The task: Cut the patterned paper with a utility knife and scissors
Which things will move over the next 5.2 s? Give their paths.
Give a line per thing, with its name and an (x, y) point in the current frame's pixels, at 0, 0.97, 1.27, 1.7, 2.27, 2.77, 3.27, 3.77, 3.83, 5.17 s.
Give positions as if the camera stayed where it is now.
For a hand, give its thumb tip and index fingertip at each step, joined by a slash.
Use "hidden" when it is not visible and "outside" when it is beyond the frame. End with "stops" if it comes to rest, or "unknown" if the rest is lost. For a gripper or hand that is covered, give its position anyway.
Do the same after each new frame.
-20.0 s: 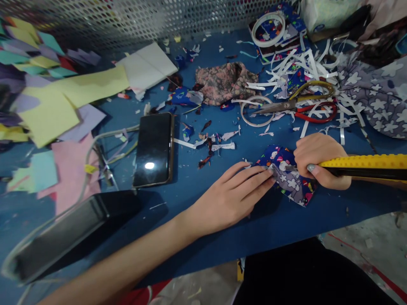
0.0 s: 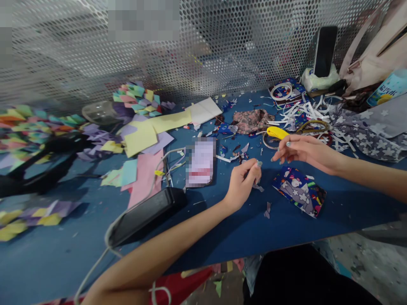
yellow utility knife: (280, 134) (283, 136) (301, 108) (312, 130) (314, 126) (312, 125) (308, 123) (313, 123) (313, 124) (309, 128)
left hand: (262, 161)/(256, 183) (271, 168)/(264, 188) (262, 166)/(273, 167) (287, 200)/(293, 186) (286, 202)/(291, 186) (286, 201)/(292, 187) (286, 200)/(292, 187) (285, 200)/(292, 187) (285, 200)/(292, 187) (283, 198)/(291, 187)
right hand: (283, 145)/(281, 152) (287, 143)/(291, 136) (295, 127)/(302, 130) (303, 133)/(301, 147) (294, 144)/(296, 136) (298, 142)/(295, 141) (296, 145)/(294, 136) (292, 147)/(294, 138) (292, 147)/(295, 140) (288, 162)/(296, 156)

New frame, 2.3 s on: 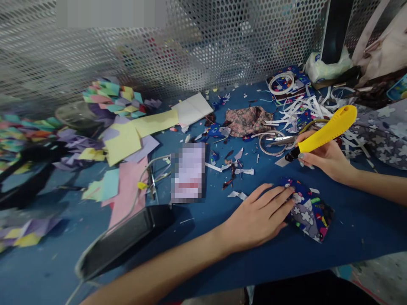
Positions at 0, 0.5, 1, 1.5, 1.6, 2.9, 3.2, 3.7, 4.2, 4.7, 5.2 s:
yellow utility knife: (324, 135) (322, 132) (316, 129) (324, 131) (324, 131) (317, 135) (323, 135) (325, 140) (325, 137) (324, 140) (321, 137)
left hand: (287, 222)/(294, 202) (287, 220)/(295, 202) (287, 220)/(294, 202) (286, 220)/(294, 202) (286, 220)/(294, 202) (284, 217)/(293, 203) stops
right hand: (298, 155)/(300, 143) (303, 152)/(299, 149) (301, 156)/(298, 143) (294, 158)/(297, 146) (295, 159)/(299, 148) (290, 176)/(300, 167) (293, 177)/(299, 165) (290, 181)/(299, 172) (292, 176)/(299, 167) (292, 179)/(298, 171) (291, 179)/(298, 170)

